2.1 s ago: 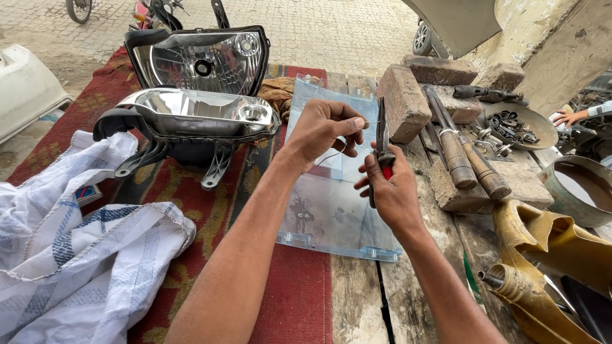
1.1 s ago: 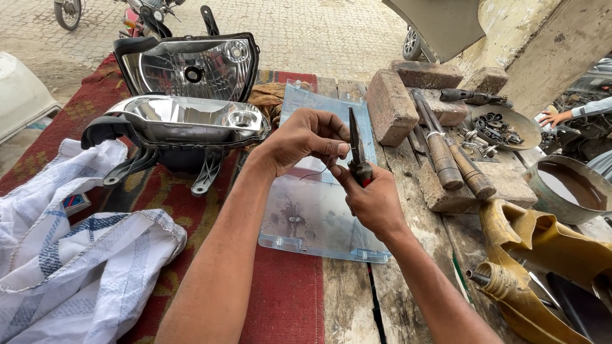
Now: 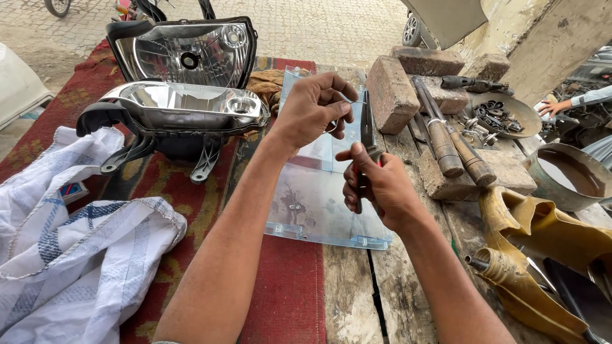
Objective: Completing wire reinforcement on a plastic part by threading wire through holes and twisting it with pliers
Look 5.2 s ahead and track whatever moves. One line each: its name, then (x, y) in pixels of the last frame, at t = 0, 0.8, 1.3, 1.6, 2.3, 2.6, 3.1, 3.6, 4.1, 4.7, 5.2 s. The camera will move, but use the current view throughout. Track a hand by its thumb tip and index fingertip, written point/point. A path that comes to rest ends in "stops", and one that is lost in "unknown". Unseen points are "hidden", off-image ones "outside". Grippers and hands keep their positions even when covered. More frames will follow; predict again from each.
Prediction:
thin bent metal wire: (336, 124) (350, 116) (366, 108) (365, 108) (365, 106) (364, 110) (361, 117) (359, 123) (353, 131) (348, 125) (350, 122)
left hand: (351, 106)/(357, 98) (360, 101)/(359, 96) (359, 104)/(357, 110) (360, 101)/(353, 114) (361, 101)/(353, 114) (364, 109)/(357, 119) (364, 109)/(357, 120) (360, 114)/(363, 114) (364, 116)/(364, 118) (344, 109)/(348, 108) (343, 110)/(347, 112)
right hand: (351, 141)/(341, 160) (382, 147)/(348, 148) (360, 147)/(360, 144) (356, 147)/(355, 152) (362, 143)/(351, 157) (365, 149)/(380, 139) (354, 148)/(366, 165) (358, 149)/(363, 145) (355, 150)/(358, 156) (356, 154)/(359, 163) (351, 159)/(353, 167)

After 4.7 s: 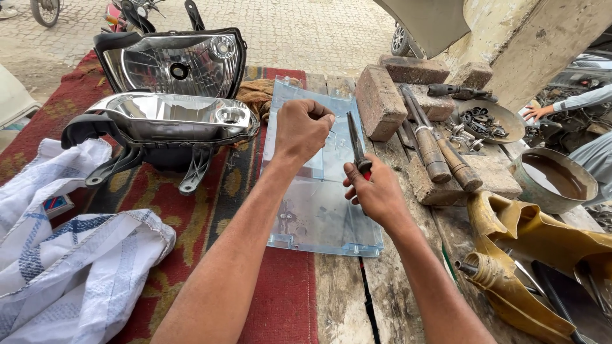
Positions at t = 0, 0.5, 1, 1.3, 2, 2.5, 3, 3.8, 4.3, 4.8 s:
red-handled long-nose pliers: (362, 163) (353, 166) (394, 108) (443, 76) (441, 91) (445, 87) (439, 63) (360, 152) (361, 157) (368, 155)
thin bent metal wire: (334, 133) (336, 130) (338, 126) (339, 133) (339, 139) (339, 138) (330, 140) (329, 131) (333, 135) (337, 145)
left hand: (330, 117)/(334, 117) (328, 118)/(333, 120) (333, 111)/(342, 105) (334, 113)/(347, 107) (338, 126)/(340, 110) (341, 123)/(347, 110) (341, 122)/(350, 117) (344, 112)/(344, 115) (345, 117)/(345, 123) (351, 122)/(353, 126)
right hand: (343, 161)/(346, 170) (337, 167)/(340, 175) (384, 122)/(396, 122) (438, 96)/(445, 95) (447, 101)/(446, 100) (452, 97)/(450, 93) (427, 87)/(438, 74) (346, 152)/(344, 139) (347, 157)/(347, 145) (353, 155)/(356, 143)

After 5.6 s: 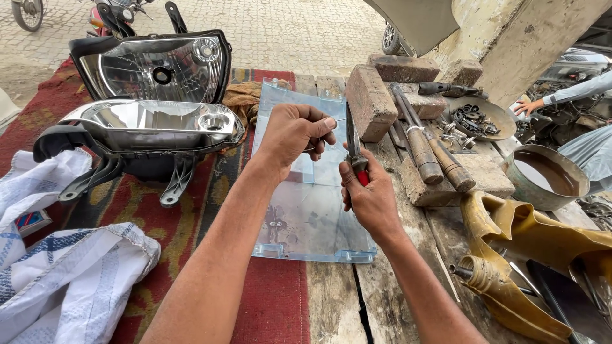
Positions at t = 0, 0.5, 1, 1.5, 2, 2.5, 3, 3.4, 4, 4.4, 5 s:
thin bent metal wire: (323, 137) (338, 117) (349, 118) (352, 117) (348, 117) (336, 131) (351, 129) (349, 130) (348, 132) (332, 157) (332, 159)
left hand: (335, 120)/(334, 126) (334, 117)/(331, 123) (343, 118)/(344, 124) (346, 119)/(347, 124) (343, 117)/(342, 122) (344, 124)/(346, 121) (347, 129)/(350, 130) (348, 127)/(351, 129) (348, 133)/(349, 132) (354, 143)/(350, 141) (357, 145)/(352, 143)
right hand: (341, 162)/(343, 147) (361, 158)/(324, 165) (350, 159)/(366, 134) (340, 159)/(352, 150) (336, 162)/(341, 158) (346, 160)/(348, 145) (345, 159)/(347, 149) (341, 160)/(343, 147) (343, 163)/(345, 151) (341, 164)/(344, 147) (339, 164)/(341, 169)

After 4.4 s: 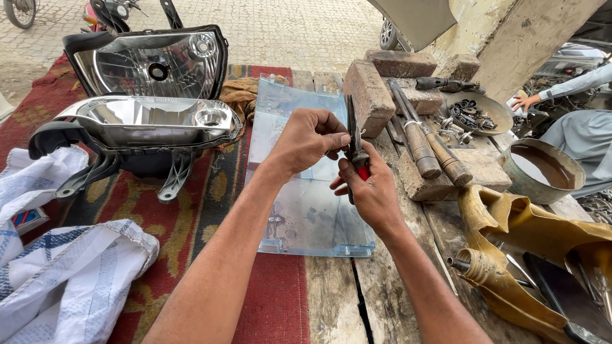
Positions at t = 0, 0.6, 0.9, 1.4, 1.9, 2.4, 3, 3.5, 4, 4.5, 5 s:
thin bent metal wire: (330, 152) (330, 154) (327, 156) (339, 117) (328, 130) (318, 133) (321, 134) (328, 126) (336, 119) stops
left hand: (352, 138)/(348, 136) (355, 140)/(350, 138) (355, 140)/(349, 138) (339, 119)/(335, 121) (339, 117)/(339, 109) (324, 116)/(333, 113) (342, 112)/(339, 106) (328, 114)/(327, 117) (331, 118)/(330, 119) (333, 120)/(329, 121) (326, 120)/(323, 123)
right hand: (339, 159)/(342, 142) (337, 159)/(339, 164) (337, 158)/(345, 176) (336, 159)/(334, 158) (335, 154)/(331, 171) (358, 151)/(321, 166) (368, 156)/(321, 167) (341, 157)/(345, 151) (339, 158)/(342, 159) (338, 159)/(346, 161) (334, 160)/(338, 167)

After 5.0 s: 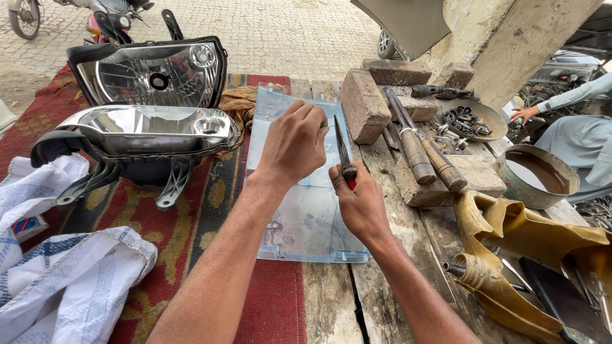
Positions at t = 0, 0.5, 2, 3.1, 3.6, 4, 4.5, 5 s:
red-handled long-nose pliers: (347, 170) (342, 169) (361, 163) (359, 164) (356, 167) (354, 167) (357, 165) (352, 170)
thin bent metal wire: (330, 126) (332, 119) (345, 126) (344, 127) (344, 129) hidden hidden hidden
left hand: (323, 127)/(319, 131) (329, 118)/(324, 127) (338, 126)/(335, 133) (340, 126)/(333, 132) (340, 127)/(336, 130) (340, 125)/(335, 128) (343, 129)/(336, 133) (335, 126)/(331, 133)
right hand: (330, 166)/(335, 173) (333, 158)/(320, 177) (350, 163)/(362, 152) (343, 162)/(357, 153) (333, 167)/(348, 168) (332, 163)/(339, 169) (340, 164)/(351, 159) (327, 167)/(333, 180)

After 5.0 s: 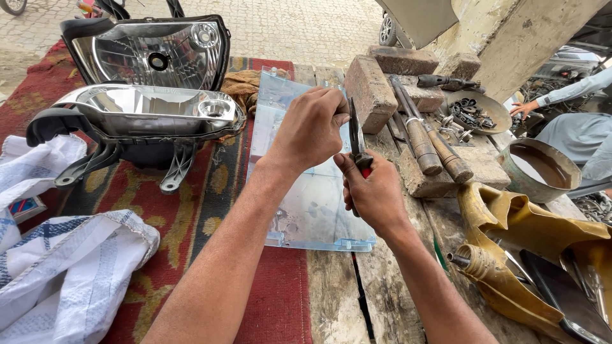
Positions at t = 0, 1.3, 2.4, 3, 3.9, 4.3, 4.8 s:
red-handled long-nose pliers: (361, 159) (402, 97) (429, 80) (391, 79) (354, 143) stops
thin bent metal wire: hidden (321, 117) (340, 112) (334, 118) (319, 128) (321, 128) (336, 106)
left hand: (343, 113)/(340, 119) (322, 105)/(333, 96) (339, 113)/(343, 107) (341, 113)/(339, 106) (336, 111)/(339, 111) (333, 114)/(336, 113) (332, 105)/(333, 108)
right hand: (335, 155)/(340, 168) (392, 110)/(401, 101) (437, 89)/(432, 81) (373, 92)/(373, 91) (339, 145)/(341, 135) stops

